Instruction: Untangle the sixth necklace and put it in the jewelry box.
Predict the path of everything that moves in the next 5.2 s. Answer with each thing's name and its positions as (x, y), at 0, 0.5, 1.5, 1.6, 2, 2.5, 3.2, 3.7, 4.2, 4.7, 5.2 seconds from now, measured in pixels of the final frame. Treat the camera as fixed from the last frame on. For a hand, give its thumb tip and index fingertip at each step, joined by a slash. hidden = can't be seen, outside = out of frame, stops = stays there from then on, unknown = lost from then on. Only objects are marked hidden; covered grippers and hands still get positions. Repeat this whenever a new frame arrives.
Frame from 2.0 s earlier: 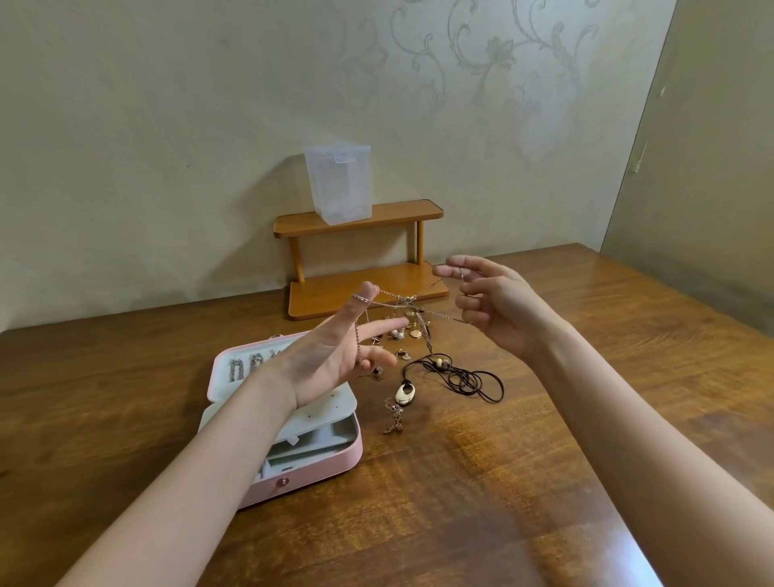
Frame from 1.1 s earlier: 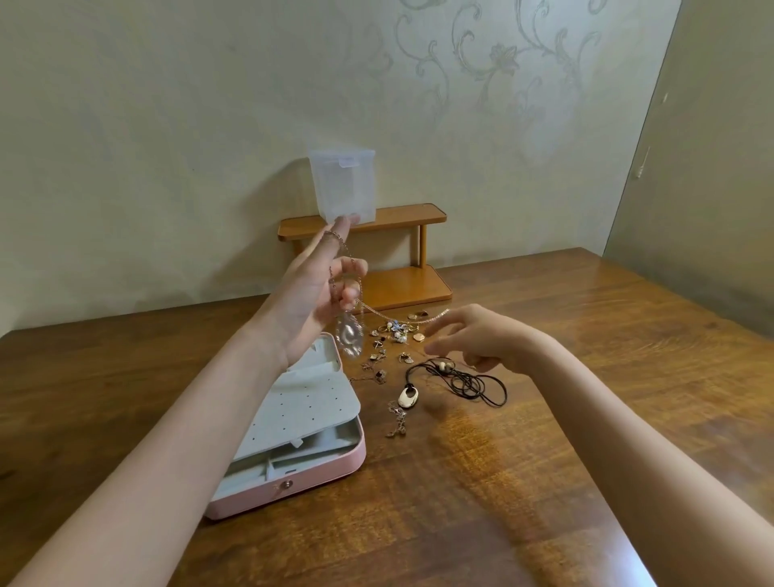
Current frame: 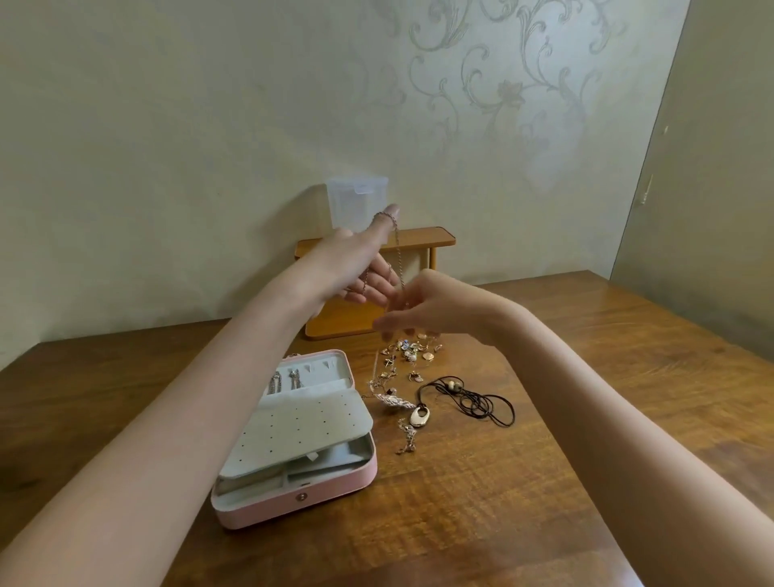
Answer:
silver necklace with feather pendant: (392, 399) (397, 427) (319, 357) (344, 347) (304, 350) (359, 332) (368, 283) (377, 276) (371, 283) (370, 288) (365, 276)
left hand: (398, 202)/(403, 285) (332, 183)/(360, 223) (329, 194)/(346, 208) (321, 188)/(339, 200) (283, 182)/(320, 190) (283, 228)/(312, 234) (329, 291)/(326, 321) (326, 283)/(325, 324) (363, 282)/(365, 279) (352, 287)/(349, 296) (352, 281)/(354, 283)
right hand: (368, 322)/(383, 340) (356, 150)/(368, 170) (387, 284)/(387, 292) (365, 282)/(361, 302) (333, 342)/(325, 339) (344, 297)/(339, 295) (372, 243)/(368, 235) (384, 239)/(377, 229) (377, 250)/(371, 242) (384, 256)/(376, 249) (376, 248)/(372, 241)

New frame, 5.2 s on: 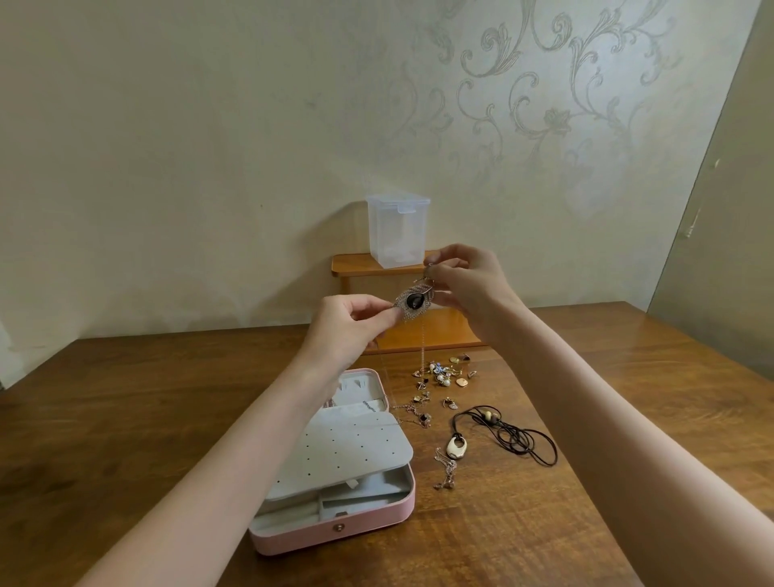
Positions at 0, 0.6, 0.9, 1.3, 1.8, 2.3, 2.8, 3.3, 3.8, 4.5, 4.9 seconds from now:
silver necklace with feather pendant: (415, 300) (404, 300) (405, 293) (408, 291) (409, 293) (380, 279) (321, 311) (322, 361) (353, 385) (375, 385) (305, 391)
left hand: (403, 305)/(404, 307) (374, 296)/(378, 299) (379, 302)/(381, 306) (377, 309)/(373, 316) (394, 294)/(397, 290) (373, 257)/(379, 258) (308, 303)/(314, 307) (353, 270)/(373, 289) (371, 307)/(389, 291) (383, 299)/(404, 321) (375, 330)/(358, 356)
right hand: (426, 271)/(424, 265) (404, 286)/(404, 272) (404, 279)/(408, 263) (409, 276)/(416, 265) (409, 279)/(414, 266) (398, 261)/(372, 293) (371, 247)/(367, 262) (350, 269)/(351, 271) (361, 180)/(344, 188) (401, 187)/(380, 183) (373, 314)/(368, 323)

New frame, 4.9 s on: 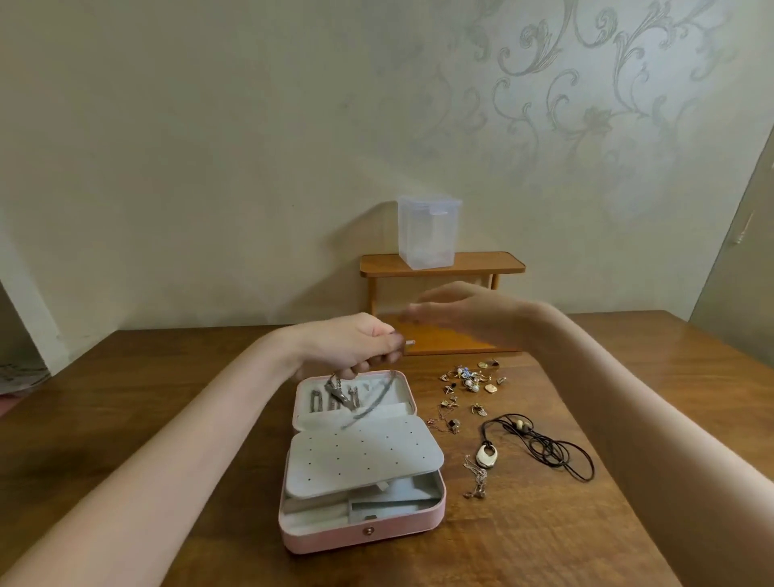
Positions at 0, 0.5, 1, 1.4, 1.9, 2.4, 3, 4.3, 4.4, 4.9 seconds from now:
silver necklace with feather pendant: (337, 392) (319, 417) (412, 346) (342, 370) (369, 371) (372, 358) (371, 378) (376, 381) stops
left hand: (409, 333)/(392, 360) (373, 333)/(367, 359) (344, 380)/(346, 375) (335, 336)/(339, 341) (334, 334)/(341, 333) (334, 337)/(342, 330) (358, 365)/(363, 314) (374, 337)/(360, 324) (376, 335)/(361, 324) (365, 340)/(375, 327)
right hand: (406, 318)/(399, 325) (385, 304)/(389, 327) (385, 263)/(390, 284) (369, 256)/(374, 279) (361, 255)/(366, 278) (365, 241)/(368, 265) (373, 270)/(380, 294) (396, 313)/(403, 330) (406, 308)/(413, 326) (384, 280)/(384, 303)

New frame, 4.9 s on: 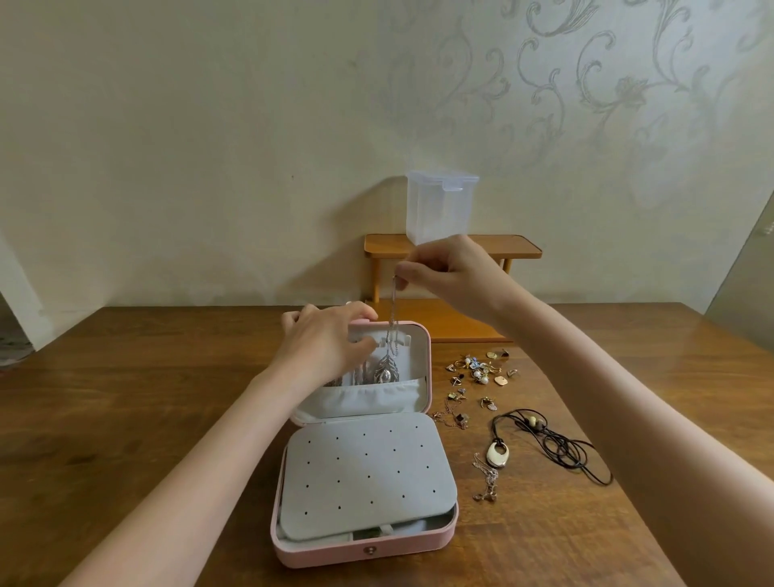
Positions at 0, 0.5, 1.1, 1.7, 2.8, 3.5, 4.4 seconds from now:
silver necklace with feather pendant: (386, 370) (387, 371) (388, 369) (391, 367) (386, 371) hidden (409, 382)
left hand: (370, 327)/(381, 313) (419, 343)/(390, 327) (422, 329)/(381, 325) (411, 335)/(381, 322) (404, 350)/(384, 326) (395, 350)/(384, 339) (432, 338)/(420, 334)
right hand: (395, 261)/(394, 286) (409, 279)/(407, 301) (420, 293)/(421, 313) (442, 334)/(452, 355) (424, 373)/(437, 392) (384, 354)/(382, 356) (442, 338)/(457, 364)

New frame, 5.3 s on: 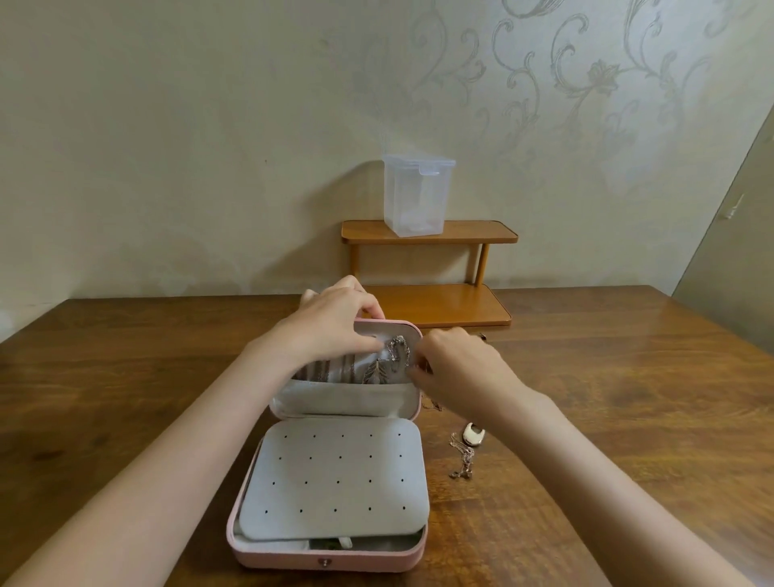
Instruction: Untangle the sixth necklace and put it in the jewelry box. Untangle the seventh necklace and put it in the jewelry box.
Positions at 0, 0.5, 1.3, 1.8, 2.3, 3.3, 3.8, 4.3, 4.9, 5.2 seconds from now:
silver necklace with feather pendant: (387, 363) (375, 373) (382, 380) (393, 354) (386, 348) (386, 344) (389, 335) (381, 365) stops
pink jewelry box: (336, 447) (337, 449) (337, 447) (338, 449) (345, 435) (350, 429) (349, 425) (343, 438) (350, 442) (350, 442)
left hand: (391, 339)/(390, 324) (377, 355)/(385, 325) (373, 337)/(386, 323) (369, 332)/(382, 317) (357, 323)/(369, 308) (354, 318)/(372, 302) (363, 318)/(376, 303) (353, 340)/(362, 343) (414, 340)/(428, 343) (432, 354)/(451, 364)
right hand: (409, 355)/(423, 368) (410, 393)/(405, 376) (396, 364)/(386, 361) (390, 388)/(382, 384) (395, 375)/(401, 378) (404, 348)/(396, 346) (383, 367)/(369, 355) (477, 399)/(473, 404) (460, 441)/(448, 442) (467, 473)/(458, 460)

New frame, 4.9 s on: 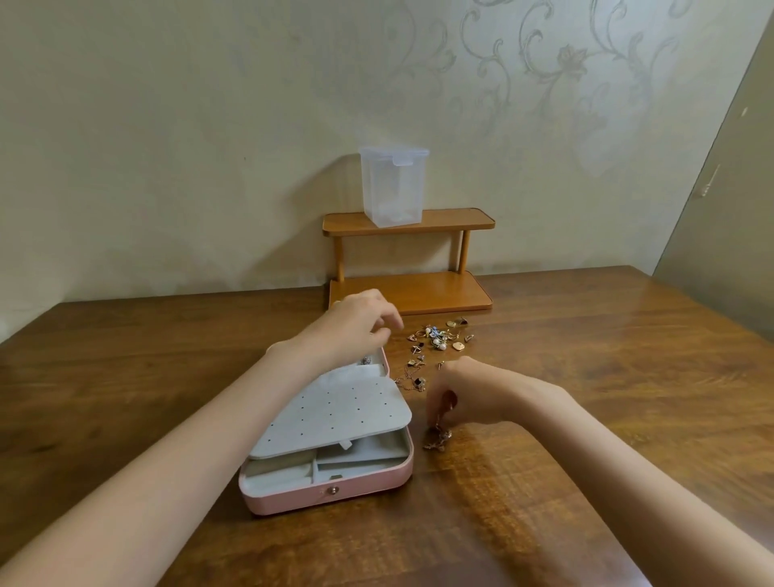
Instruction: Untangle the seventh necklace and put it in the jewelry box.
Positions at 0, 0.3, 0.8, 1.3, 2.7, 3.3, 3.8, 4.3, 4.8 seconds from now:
thin silver chain necklace: (438, 437) (439, 447) (430, 303) (417, 289) (331, 276) (320, 270) (326, 310) (325, 289) (335, 292)
left hand: (389, 325)/(404, 327) (405, 336)/(424, 345) (420, 319)/(428, 310) (400, 305)/(406, 301) (296, 265)/(299, 264) (272, 271)/(274, 265) (339, 287)/(344, 288) (310, 279)/(303, 295) (339, 292)/(344, 287)
right hand: (436, 418)/(425, 419) (443, 446)/(435, 436) (426, 304)/(425, 308) (425, 285)/(412, 291) (368, 264)/(364, 272) (382, 259)/(383, 271) (358, 259)/(353, 261) (357, 284)/(354, 277) (337, 283)/(339, 278)

